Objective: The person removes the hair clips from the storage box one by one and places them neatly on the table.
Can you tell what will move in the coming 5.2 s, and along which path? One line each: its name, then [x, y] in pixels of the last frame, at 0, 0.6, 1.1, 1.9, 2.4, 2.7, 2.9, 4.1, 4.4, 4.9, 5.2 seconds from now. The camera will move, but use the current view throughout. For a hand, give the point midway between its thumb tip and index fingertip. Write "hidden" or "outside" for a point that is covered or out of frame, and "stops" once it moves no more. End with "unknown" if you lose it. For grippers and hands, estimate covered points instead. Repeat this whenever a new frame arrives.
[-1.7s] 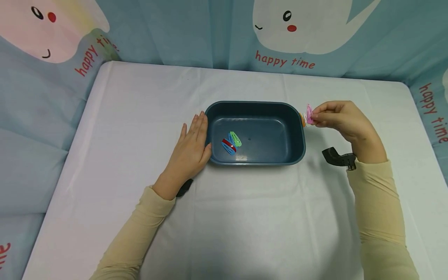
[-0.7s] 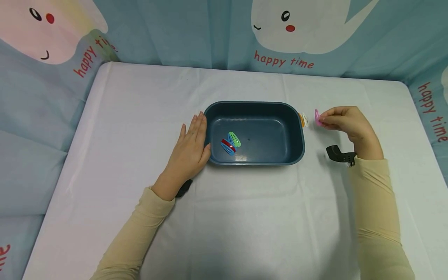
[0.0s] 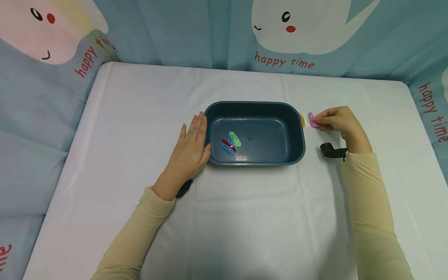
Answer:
right hand: [312, 118] [311, 119] [311, 120] [309, 118] [306, 117] [307, 117] [307, 118] [308, 108] [296, 108] [276, 113] [264, 116]

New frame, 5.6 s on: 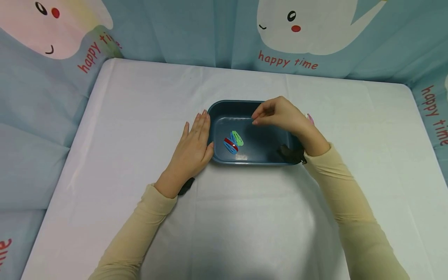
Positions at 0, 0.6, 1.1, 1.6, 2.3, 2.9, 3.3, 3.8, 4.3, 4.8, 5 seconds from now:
mint green hair clip: [238, 138] [238, 138] [238, 138] [238, 138] [238, 137] [240, 136] [241, 135] [241, 135] [242, 134] [243, 130] [244, 129]
right hand: [250, 121] [236, 126] [236, 128] [235, 134] [234, 137] [236, 135] [237, 134] [235, 134] [237, 133] [239, 128] [241, 127]

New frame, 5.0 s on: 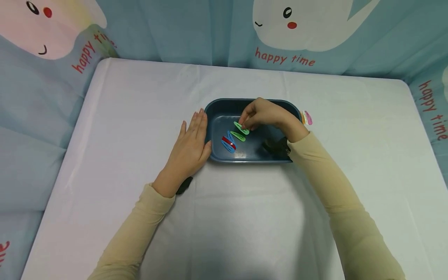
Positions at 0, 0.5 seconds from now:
mint green hair clip: [242, 128] [265, 122]
right hand: [238, 125] [262, 120]

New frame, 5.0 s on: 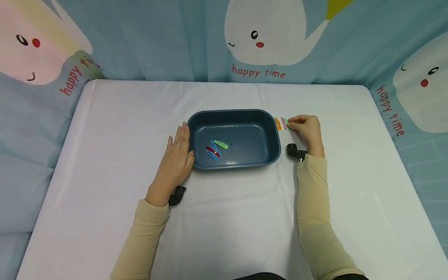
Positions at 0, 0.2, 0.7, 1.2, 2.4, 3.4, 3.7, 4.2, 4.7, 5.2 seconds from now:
right hand: [286, 122] [286, 122] [287, 121] [289, 119] [238, 121] [219, 138] [218, 141] stops

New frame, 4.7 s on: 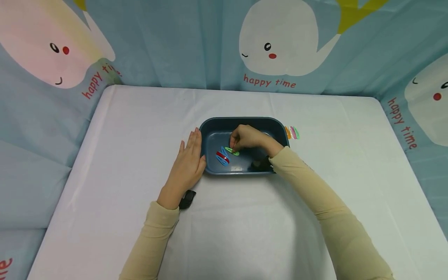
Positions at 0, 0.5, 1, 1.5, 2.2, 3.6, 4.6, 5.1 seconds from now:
lime green hair clip: [232, 151] [231, 149] [234, 139] [254, 135] [274, 133] [295, 126] [300, 129] [300, 132]
right hand: [228, 150] [228, 147] [230, 138] [251, 134] [273, 133] [295, 126] [300, 128] [299, 131]

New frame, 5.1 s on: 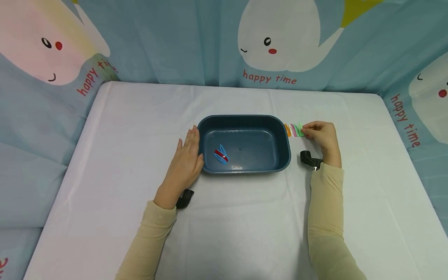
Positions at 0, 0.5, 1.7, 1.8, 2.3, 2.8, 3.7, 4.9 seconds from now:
right hand: [300, 128] [300, 129] [300, 128] [300, 128] [303, 128] [304, 121] [267, 123] [224, 145]

